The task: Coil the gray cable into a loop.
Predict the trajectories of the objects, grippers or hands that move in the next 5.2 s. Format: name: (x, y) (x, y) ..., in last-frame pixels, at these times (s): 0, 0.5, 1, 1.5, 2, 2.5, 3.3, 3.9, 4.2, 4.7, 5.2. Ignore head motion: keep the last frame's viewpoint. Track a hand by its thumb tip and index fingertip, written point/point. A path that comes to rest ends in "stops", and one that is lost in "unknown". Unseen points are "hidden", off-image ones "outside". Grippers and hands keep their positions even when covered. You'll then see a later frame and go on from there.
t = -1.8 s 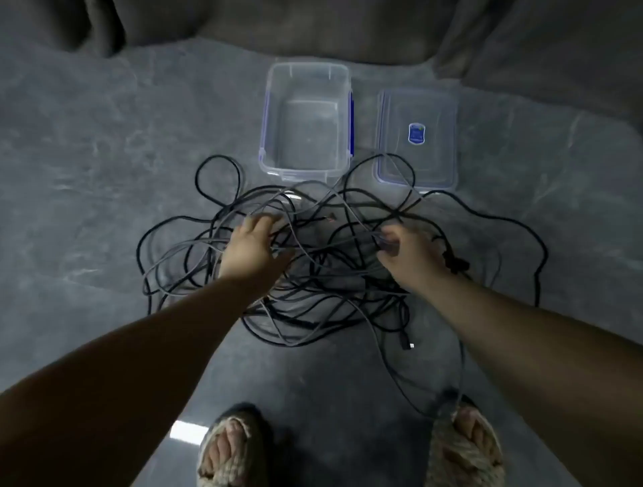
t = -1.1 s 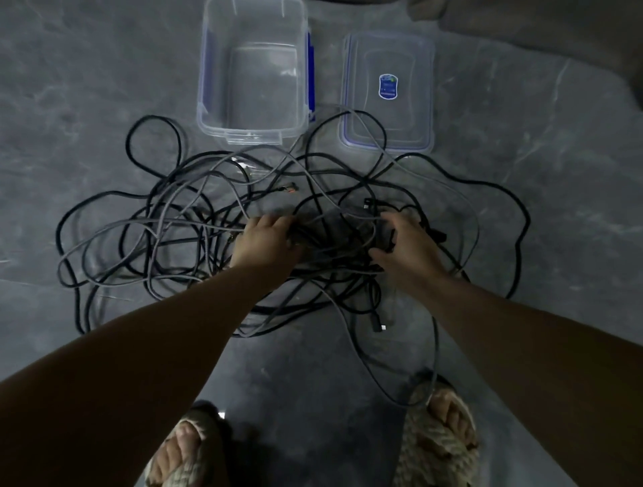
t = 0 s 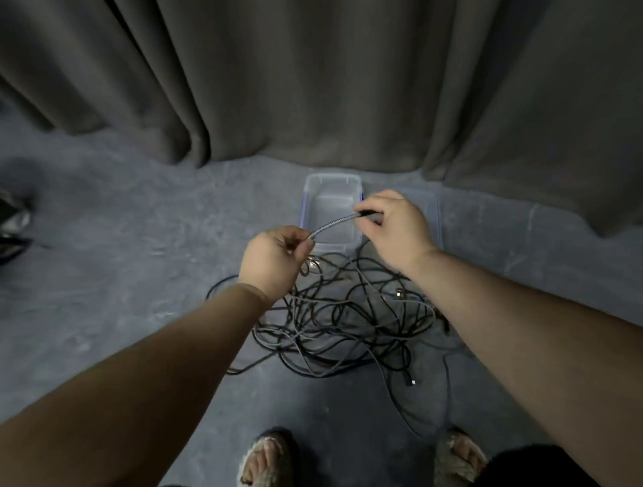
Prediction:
gray braided cable: (323, 229) (328, 250) (384, 197) (472, 142) (392, 71) (321, 274) (414, 180) (448, 197) (330, 136) (320, 186) (400, 194)
left hand: (308, 243)/(312, 245) (327, 250)/(325, 263) (354, 201)/(339, 146) (277, 129)/(299, 141) (267, 144)/(287, 142) (306, 162)/(318, 164) (374, 123)/(420, 157) (366, 120)/(400, 148) (216, 98)/(234, 115) (281, 114)/(288, 137) (346, 135)/(365, 168)
right hand: (354, 219)/(352, 205) (357, 216)/(353, 231) (399, 196)/(380, 204) (487, 173)/(505, 168) (433, 168)/(426, 183) (374, 261)/(349, 279) (414, 132)/(397, 134) (425, 132)/(405, 139) (412, 251)/(401, 227) (366, 249)/(332, 257) (381, 135)/(398, 130)

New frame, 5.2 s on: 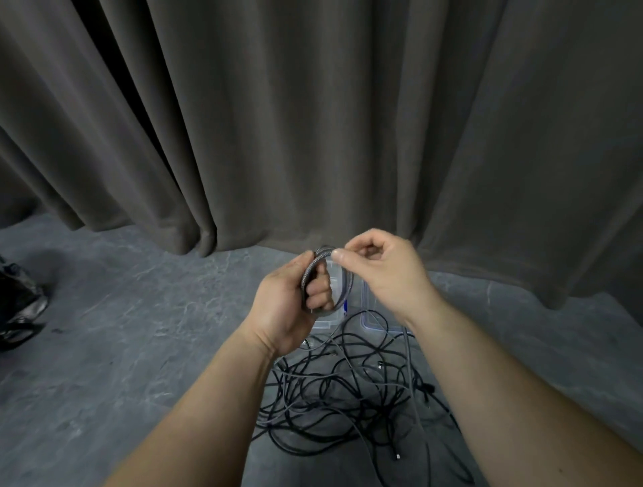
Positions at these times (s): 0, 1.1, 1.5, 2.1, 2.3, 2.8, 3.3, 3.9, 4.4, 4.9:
gray braided cable: (342, 286) (351, 295) (355, 282) (263, 250) (269, 260) (317, 278) (347, 287) (347, 293) (344, 295) (291, 255)
left hand: (311, 253)/(321, 272) (317, 249)/(339, 265) (309, 238)/(317, 261) (202, 238)/(213, 248) (226, 238)/(232, 250) (301, 256)/(310, 268) (318, 244)/(320, 272) (323, 242)/(341, 265) (319, 247)/(338, 229) (232, 234)/(245, 217)
right hand: (330, 254)/(340, 250) (347, 232)/(341, 252) (357, 241)/(343, 235) (364, 297)/(363, 295) (351, 305)/(343, 310) (323, 267)/(305, 263) (344, 244)/(334, 233) (354, 232)/(359, 255) (352, 229)/(352, 248) (349, 320)/(335, 303)

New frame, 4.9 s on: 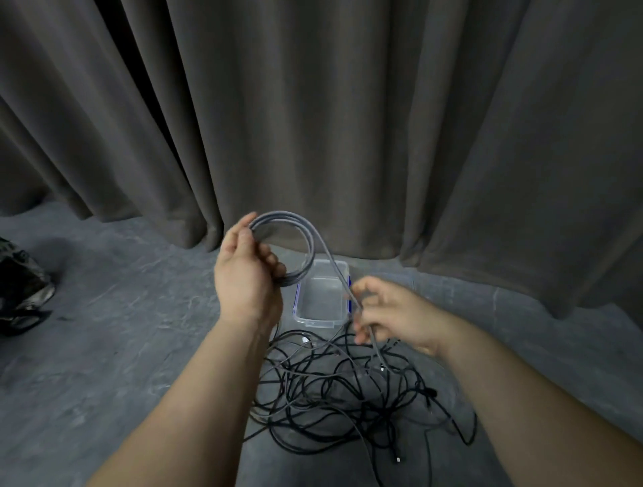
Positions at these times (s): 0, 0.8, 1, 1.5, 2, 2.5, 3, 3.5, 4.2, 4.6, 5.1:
gray braided cable: (303, 253) (326, 289) (348, 300) (353, 283) (349, 280) (356, 293) (353, 291) (258, 248) (333, 292) (348, 288) (341, 291)
left hand: (246, 230)/(259, 213) (316, 250)/(342, 242) (327, 253)/(355, 253) (309, 238)/(328, 236) (301, 237)/(320, 235) (334, 247)/(347, 241) (322, 245)/(340, 229) (207, 240)/(210, 219) (313, 248)/(337, 240) (323, 249)/(338, 236) (313, 243)/(337, 236)
right hand: (359, 321)/(345, 303) (322, 288)/(322, 283) (330, 271)/(349, 263) (360, 251)/(359, 241) (356, 248)/(348, 239) (363, 231)/(346, 256) (363, 233)/(352, 258) (379, 280)/(381, 282) (320, 269)/(319, 269) (342, 254)/(346, 249) (349, 241)/(337, 256)

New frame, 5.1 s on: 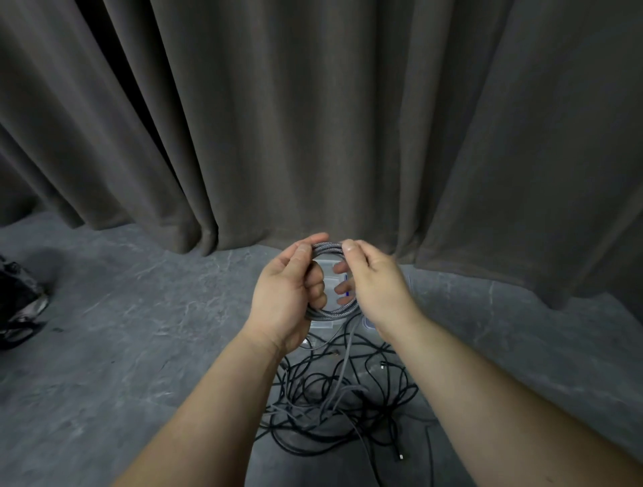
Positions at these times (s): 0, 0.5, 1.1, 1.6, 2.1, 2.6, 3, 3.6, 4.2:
gray braided cable: (337, 291) (342, 290) (333, 282) (248, 255) (317, 279) (344, 282) (350, 277) (325, 269) (322, 263)
left hand: (307, 244)/(331, 236) (322, 243)/(334, 228) (303, 244)/(322, 228) (194, 243)/(199, 224) (289, 244)/(312, 232) (306, 242)/(324, 235) (325, 251)/(332, 239) (291, 241)/(300, 227) (288, 238)/(296, 229)
right hand: (343, 241)/(332, 256) (357, 231)/(344, 251) (343, 235)/(325, 255) (364, 279)/(357, 278) (305, 260)/(309, 258) (344, 231)/(358, 245) (357, 236)/(351, 231) (332, 268)/(338, 225) (312, 276)/(326, 213)

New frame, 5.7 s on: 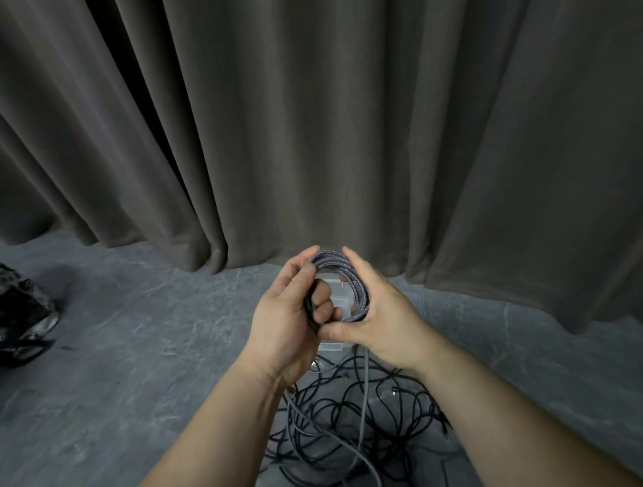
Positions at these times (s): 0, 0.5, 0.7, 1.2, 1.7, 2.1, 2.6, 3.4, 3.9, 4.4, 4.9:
gray braided cable: (344, 286) (231, 275) (252, 276) (339, 313) (349, 313) (344, 311) (338, 307) (346, 297) (346, 293) (323, 282) (310, 286)
left hand: (311, 263)/(325, 249) (185, 264)/(184, 250) (215, 251)/(214, 240) (315, 275)/(331, 264) (322, 270)/(332, 259) (320, 266)/(338, 261) (308, 261)/(324, 257) (334, 272)/(341, 256) (321, 264)/(334, 251) (286, 254)/(297, 242) (278, 256)/(285, 245)
right hand: (314, 335)/(340, 243) (378, 309)/(377, 302) (354, 321)/(343, 322) (325, 284)/(319, 280) (352, 269)/(350, 264) (355, 265)/(339, 256) (316, 369)/(337, 246) (318, 348)/(344, 246) (318, 344)/(340, 246) (340, 335)/(347, 261) (340, 333)/(313, 328)

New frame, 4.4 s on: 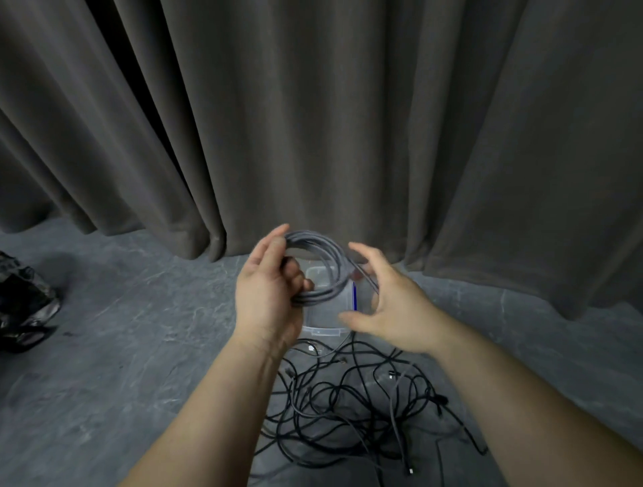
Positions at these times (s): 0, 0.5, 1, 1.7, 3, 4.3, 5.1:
gray braided cable: (320, 266) (306, 269) (347, 292) (347, 289) (340, 282) (258, 265) (344, 292)
left hand: (282, 238)/(293, 226) (274, 240)/(281, 229) (317, 252)/(345, 250) (324, 251)/(328, 241) (309, 238)/(328, 229) (222, 237)/(228, 225) (328, 254)/(337, 252)
right hand: (336, 317)/(343, 245) (336, 316)/(310, 311) (330, 280)/(348, 271) (365, 263)/(375, 255) (351, 245)/(340, 227) (341, 305)/(319, 308) (341, 262)/(349, 255)

